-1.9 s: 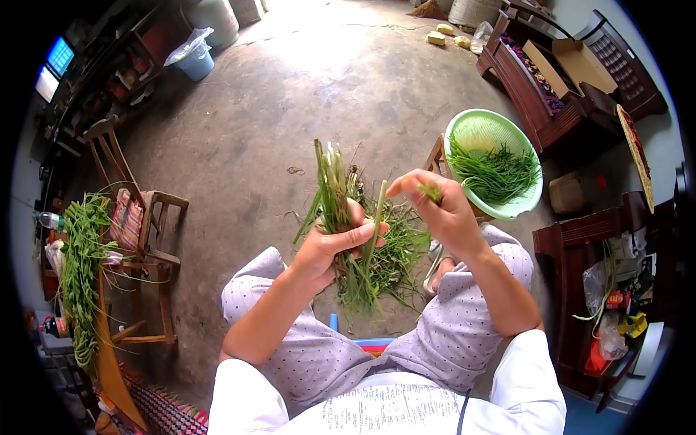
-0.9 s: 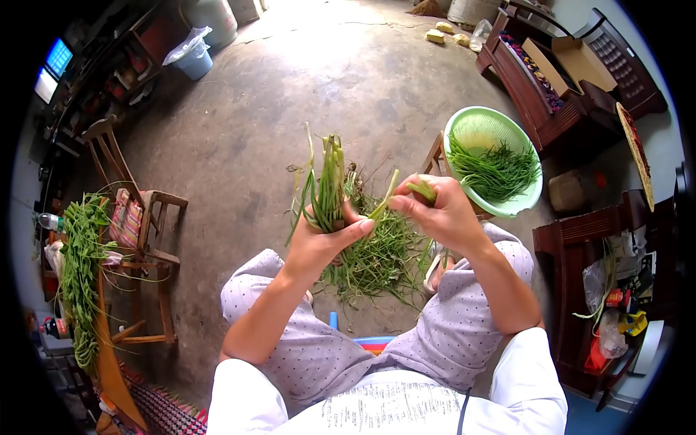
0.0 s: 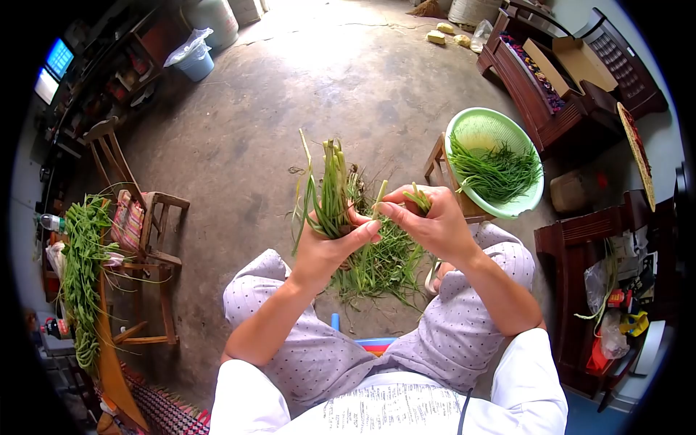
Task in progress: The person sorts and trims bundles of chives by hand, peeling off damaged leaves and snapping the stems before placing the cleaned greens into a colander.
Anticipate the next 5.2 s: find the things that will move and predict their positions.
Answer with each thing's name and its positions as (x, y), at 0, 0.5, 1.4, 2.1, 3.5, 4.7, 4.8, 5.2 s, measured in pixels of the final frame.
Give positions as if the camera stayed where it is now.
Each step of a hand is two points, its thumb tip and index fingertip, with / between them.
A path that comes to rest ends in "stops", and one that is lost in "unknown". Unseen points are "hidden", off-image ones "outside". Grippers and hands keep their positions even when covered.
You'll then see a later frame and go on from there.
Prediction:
bunch of untrimmed chives: (333, 207) (329, 205) (331, 205) (356, 212) (341, 211) stops
bunch of trimmed chives: (421, 204) (416, 212) (422, 211) (430, 193) (431, 196) (439, 199) (439, 199) (446, 191)
left hand: (375, 228)/(360, 221) (368, 223)/(351, 214) (371, 233)/(360, 221) (374, 219)/(384, 228) (379, 223)/(376, 213) (379, 230)/(377, 225) stops
right hand: (386, 207)/(385, 205) (391, 212)/(390, 203) (388, 210)/(390, 215) (410, 174)/(402, 194) (397, 185)/(406, 188) (394, 204)/(397, 203) (397, 199)/(399, 199) (420, 175)/(419, 184)

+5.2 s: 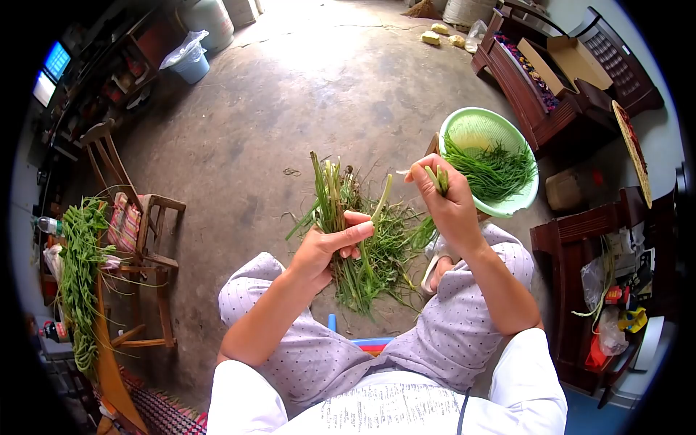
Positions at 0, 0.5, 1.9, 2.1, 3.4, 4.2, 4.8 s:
bunch of untrimmed chives: (334, 215) (335, 215) (335, 216) (337, 216) (349, 222) (296, 215) (331, 217)
bunch of trimmed chives: (439, 189) (422, 202) (434, 189) (422, 200) (415, 204) (458, 188) (428, 196)
left hand: (367, 225)/(367, 222) (372, 228)/(370, 223) (366, 227)/(367, 223) (369, 228)/(369, 223) (370, 232)/(377, 227) (297, 184)/(307, 188) (365, 218)/(365, 212)
right hand: (413, 173)/(412, 183) (384, 206)/(383, 206) (408, 182)/(407, 171) (388, 199)/(386, 191) (379, 199)/(375, 199) (428, 170)/(425, 168) (393, 190)/(397, 192)

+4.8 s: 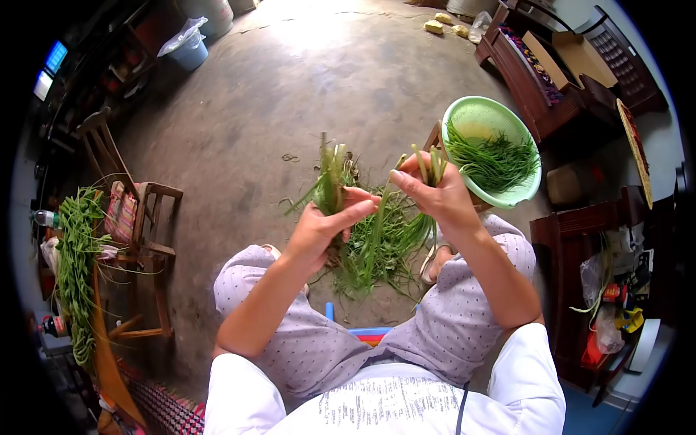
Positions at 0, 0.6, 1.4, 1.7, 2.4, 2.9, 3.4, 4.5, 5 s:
bunch of untrimmed chives: (331, 202) (331, 200) (334, 205) (335, 206) (335, 210) (345, 210) (340, 200) (330, 193) (332, 199)
bunch of trimmed chives: (433, 183) (413, 196) (421, 191) (414, 200) (434, 175) (438, 181) (437, 186) (418, 186) (434, 175)
left hand: (367, 204)/(366, 198) (370, 210)/(369, 203) (365, 217)/(367, 209) (359, 218)/(366, 208) (366, 229)/(374, 221) (380, 230)/(386, 227) (343, 188)/(361, 182) (370, 199)/(366, 196) (366, 206)/(364, 200)
right hand: (396, 175)/(400, 178) (384, 202)/(388, 198) (383, 198)/(383, 197) (386, 201)/(387, 196) (406, 178)/(407, 167) (404, 168)/(412, 182) (410, 160)/(400, 168) (382, 188)/(390, 196) (399, 174)/(402, 158)

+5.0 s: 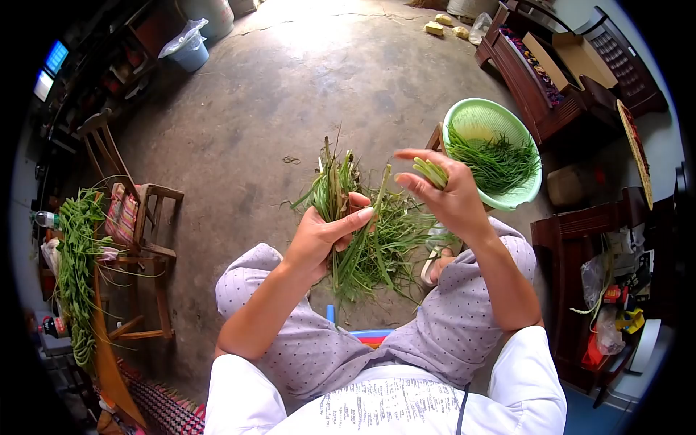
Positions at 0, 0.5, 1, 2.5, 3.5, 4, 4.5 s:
bunch of untrimmed chives: (334, 202) (340, 204) (340, 206) (347, 209) (298, 199) (330, 200) (342, 207)
bunch of trimmed chives: (435, 178) (425, 192) (439, 185) (455, 180) (515, 165) (416, 204) (433, 188)
left hand: (368, 210)/(366, 204) (373, 216)/(372, 212) (362, 210)/(370, 214) (380, 225)/(377, 215) (315, 181)/(318, 169) (361, 204)/(362, 194) (364, 206)/(379, 212)
right hand: (400, 177)/(404, 161) (385, 200)/(385, 201) (411, 180)/(413, 177) (432, 150)/(418, 165) (543, 123)/(526, 127) (383, 197)/(373, 197) (401, 172)/(392, 176)

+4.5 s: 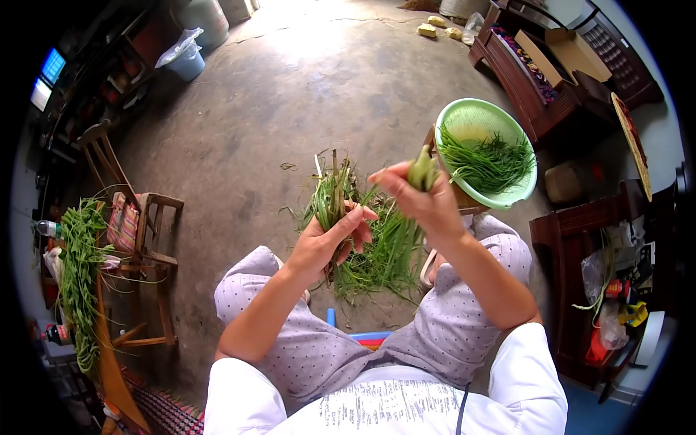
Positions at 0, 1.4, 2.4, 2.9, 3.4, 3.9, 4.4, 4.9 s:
bunch of untrimmed chives: (333, 211) (341, 223) (332, 207) (329, 208) (330, 214) stops
bunch of trimmed chives: (420, 189) (437, 173) (420, 191) (412, 194) (455, 186) (424, 197) stops
left hand: (354, 209)/(369, 215) (369, 229)/(375, 223) (370, 212)/(365, 208) (363, 210)/(364, 205) (359, 221)/(364, 211) (357, 222)/(365, 214) (362, 223)/(367, 224) (356, 220)/(368, 224)
right hand: (388, 175)/(380, 179) (421, 150)/(409, 164) (391, 164)/(402, 175) (377, 190)/(381, 192) (433, 147)/(428, 150) (385, 197)/(386, 195) (375, 208)/(377, 208) (381, 206)/(381, 202)

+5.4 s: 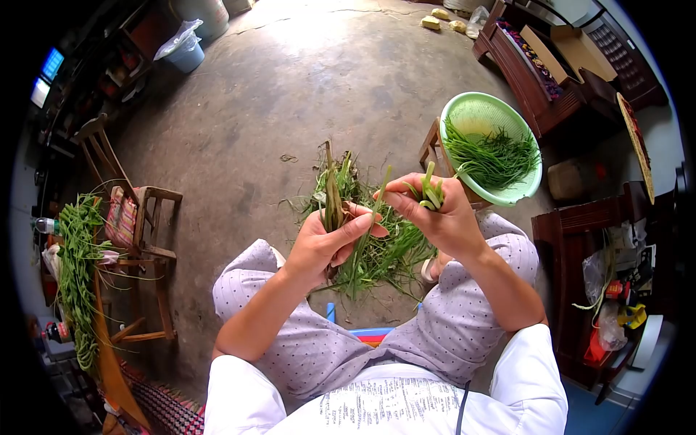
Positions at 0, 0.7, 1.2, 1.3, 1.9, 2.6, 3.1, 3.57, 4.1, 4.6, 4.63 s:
bunch of trimmed chives: (431, 198) (422, 201) (421, 199) (420, 199) (413, 207) (462, 178) (421, 199) (422, 202) (423, 204) (432, 197) (434, 193)
left hand: (365, 217)/(370, 218) (366, 217)/(372, 217) (363, 215)/(367, 216) (367, 219)/(369, 218) (366, 217)/(365, 217) (363, 220)/(365, 221) (373, 225)/(369, 222) (369, 221)/(366, 221) (365, 219)/(371, 227) (358, 228)/(367, 237) (358, 228)/(366, 237)
right hand: (390, 200)/(387, 197) (384, 204)/(385, 202) (383, 201)/(384, 207) (382, 201)/(384, 208) (386, 212)/(386, 208) (421, 167)/(423, 170) (381, 208)/(382, 211) (384, 208)/(382, 208) (385, 215)/(383, 205) (424, 198)/(408, 176) (426, 195)/(411, 174)

